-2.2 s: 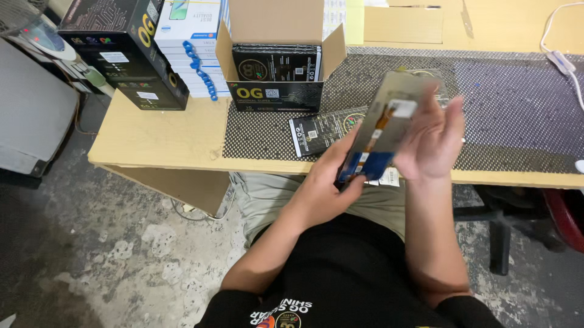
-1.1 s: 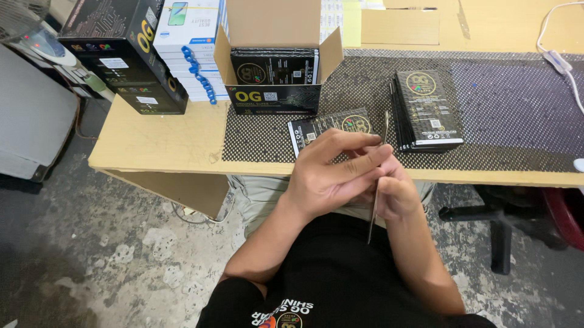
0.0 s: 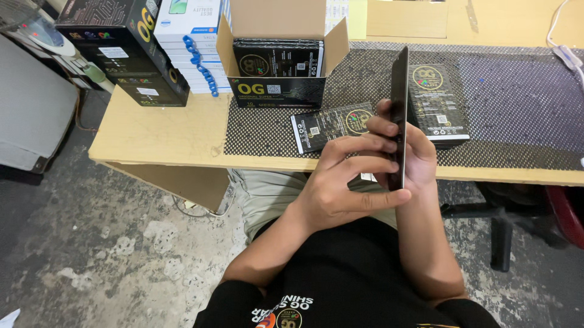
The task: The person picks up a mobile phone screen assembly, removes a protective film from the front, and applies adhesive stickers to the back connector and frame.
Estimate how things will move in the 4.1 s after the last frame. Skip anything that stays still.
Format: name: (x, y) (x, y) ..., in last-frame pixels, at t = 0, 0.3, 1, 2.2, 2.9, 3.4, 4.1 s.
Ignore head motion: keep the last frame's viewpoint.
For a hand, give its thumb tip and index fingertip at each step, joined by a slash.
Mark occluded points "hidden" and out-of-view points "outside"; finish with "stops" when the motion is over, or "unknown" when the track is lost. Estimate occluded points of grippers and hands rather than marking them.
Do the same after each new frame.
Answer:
phone screen assembly with flex cable: (400, 118) (385, 123) (401, 119) (351, 112) (354, 113) (355, 115) (362, 123)
small white barcode sticker: (397, 173) (397, 173) (397, 173) (397, 173) (397, 173) (421, 159) (362, 131)
left hand: (394, 205)/(410, 200) (377, 191)/(389, 188) (382, 196)/(392, 194) (369, 184)/(358, 129) (370, 187)/(360, 132) (366, 186)/(357, 134) (365, 183)/(358, 133)
right hand: (403, 125)/(387, 105) (387, 126)/(375, 113) (404, 112)/(392, 104) (422, 161)/(418, 171) (404, 177)/(399, 183) (425, 168)/(420, 167) (354, 126)/(375, 130)

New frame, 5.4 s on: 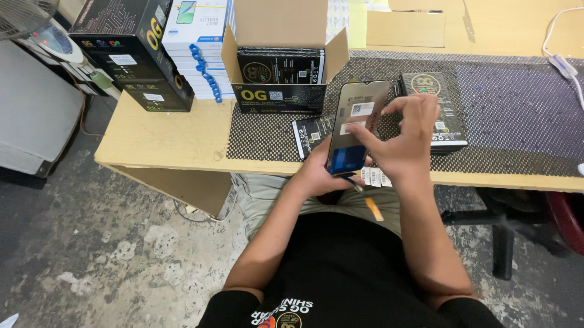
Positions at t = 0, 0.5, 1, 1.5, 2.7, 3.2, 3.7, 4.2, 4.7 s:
phone screen assembly with flex cable: (356, 128) (351, 128) (357, 130) (355, 129) (348, 115) (350, 115) (431, 116) (435, 124) (434, 124)
black OG packaging sleeve: (322, 134) (322, 134) (322, 134) (322, 134) (322, 134) (322, 134) (322, 134) (341, 138) (337, 139)
small white barcode sticker: (352, 128) (348, 128) (355, 131) (350, 129) (347, 117) hidden hidden hidden hidden
left hand: (375, 191)/(366, 141) (364, 184)/(352, 138) (370, 185)/(358, 137) (372, 184)/(359, 137) (355, 150)/(349, 128) (346, 155)/(346, 114) (350, 145)/(351, 118) (343, 159)/(335, 130) (335, 165)/(321, 116)
right hand: (353, 124)/(391, 116) (347, 127)/(394, 89) (335, 136)/(371, 100) (356, 129)/(365, 99) (336, 160)/(353, 122) (333, 162)/(350, 128) (409, 147)/(418, 134) (414, 151)/(431, 131) (410, 151)/(430, 130)

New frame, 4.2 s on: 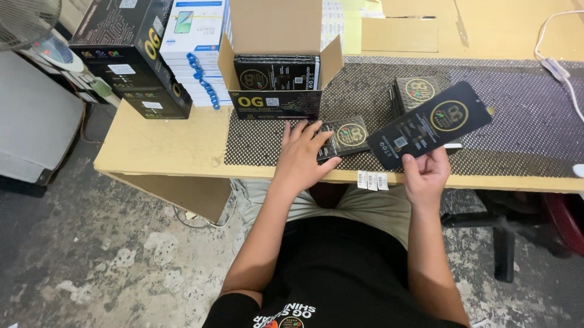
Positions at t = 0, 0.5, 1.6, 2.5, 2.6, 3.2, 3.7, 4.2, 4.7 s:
phone screen assembly with flex cable: (429, 126) (428, 126) (436, 127) (434, 128) (434, 128) (433, 130) (401, 142) (395, 145) (395, 142)
black OG packaging sleeve: (333, 141) (327, 142) (333, 146) (332, 147) (333, 147) (348, 147) (344, 151) stops
left hand: (339, 162)/(331, 134) (331, 169)/(316, 120) (330, 167)/(320, 129) (330, 161)/(323, 136) (332, 164)/(323, 134) (337, 177)/(332, 134) (334, 178)/(330, 135) stops
right hand: (410, 153)/(425, 133) (406, 153)/(424, 132) (415, 153)/(436, 133) (412, 154)/(432, 134) (411, 152)/(433, 131) (398, 153)/(425, 139) (402, 161)/(397, 148) (417, 154)/(409, 144) (406, 164)/(416, 133)

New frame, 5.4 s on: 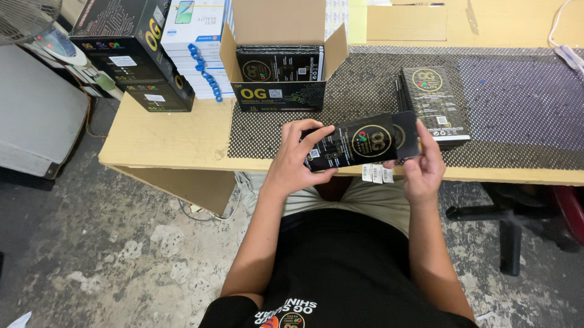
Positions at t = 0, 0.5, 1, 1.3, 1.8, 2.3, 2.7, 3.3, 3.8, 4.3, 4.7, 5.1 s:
black OG packaging sleeve: (349, 144) (350, 145) (352, 145) (361, 151) (413, 101) (441, 102) (442, 98) stops
left hand: (337, 171)/(333, 127) (338, 173)/(335, 129) (344, 177)/(337, 127) (337, 156)/(340, 135) (396, 117)/(385, 91) (416, 123)/(401, 94) (420, 140)/(419, 105) (416, 142)/(423, 110) (414, 145)/(422, 109) (409, 140)/(417, 117) (409, 140)/(417, 118) (378, 154)/(384, 138)
right hand: (406, 159)/(418, 125) (378, 169)/(386, 131) (384, 158)/(392, 131) (399, 147)/(403, 126) (477, 111)/(488, 91) (427, 150)/(448, 116) (438, 137)/(458, 116) (458, 134)/(465, 114) (461, 133)/(465, 116) (456, 133)/(467, 115) (455, 132)/(465, 115) (428, 141)/(446, 128)

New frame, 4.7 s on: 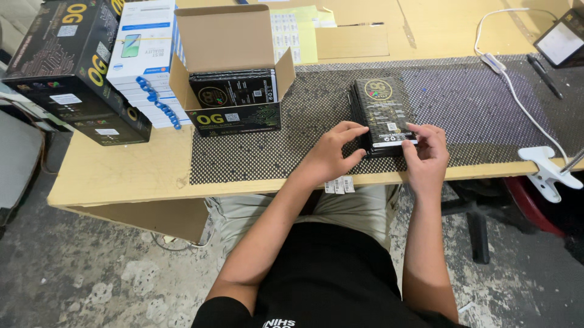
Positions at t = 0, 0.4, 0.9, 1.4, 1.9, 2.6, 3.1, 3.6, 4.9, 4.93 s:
black OG packaging sleeve: (234, 91) (234, 91) (234, 91) (234, 91) (233, 93) (331, 109) (316, 136) (295, 139) (288, 143) (288, 142)
left hand: (363, 152)/(368, 131) (335, 169)/(339, 153) (268, 149)/(267, 142) (274, 146)/(272, 131) (273, 147)/(271, 131) (304, 159)/(298, 129) (274, 148)/(277, 127) (298, 168)/(270, 115) (295, 166)/(274, 120) (294, 165)/(273, 120)
right hand: (404, 141)/(410, 125) (377, 153)/(392, 139) (233, 109)/(229, 97) (249, 89)/(243, 77) (246, 85)/(240, 80) (346, 116)/(349, 108) (373, 132)/(385, 121) (358, 140)/(353, 133) (414, 134)/(401, 133) (416, 133)/(404, 134)

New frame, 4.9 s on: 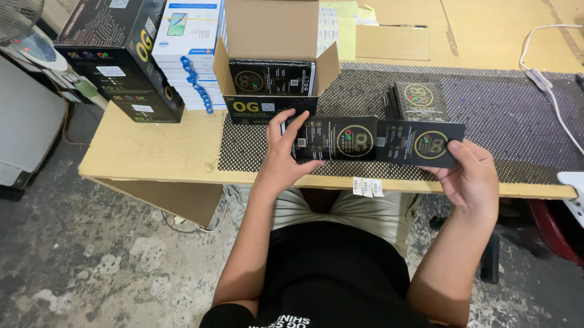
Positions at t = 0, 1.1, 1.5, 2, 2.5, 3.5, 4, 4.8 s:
black OG packaging sleeve: (334, 138) (321, 136) stops
phone screen assembly with flex cable: (412, 144) (389, 152) (391, 138) (374, 113) (352, 106) (345, 102) (335, 97) (349, 104)
clear protective film with OG print: (412, 144) (389, 152) (391, 138) (374, 113) (352, 106) (344, 106) (332, 118) (367, 162)
left hand: (322, 162)/(307, 114) (338, 161)/(345, 151) (335, 140)/(343, 150) (348, 160)/(349, 137) (342, 155)/(338, 137) (337, 151)/(332, 137) (335, 148)/(327, 130) (330, 155)/(329, 135)
right hand: (452, 143)/(438, 143) (434, 140)/(425, 146) (433, 116)/(428, 131) (417, 74)/(408, 76) (387, 64)/(385, 63) (355, 109)/(354, 111) (342, 141)/(344, 137) (422, 169)/(422, 172)

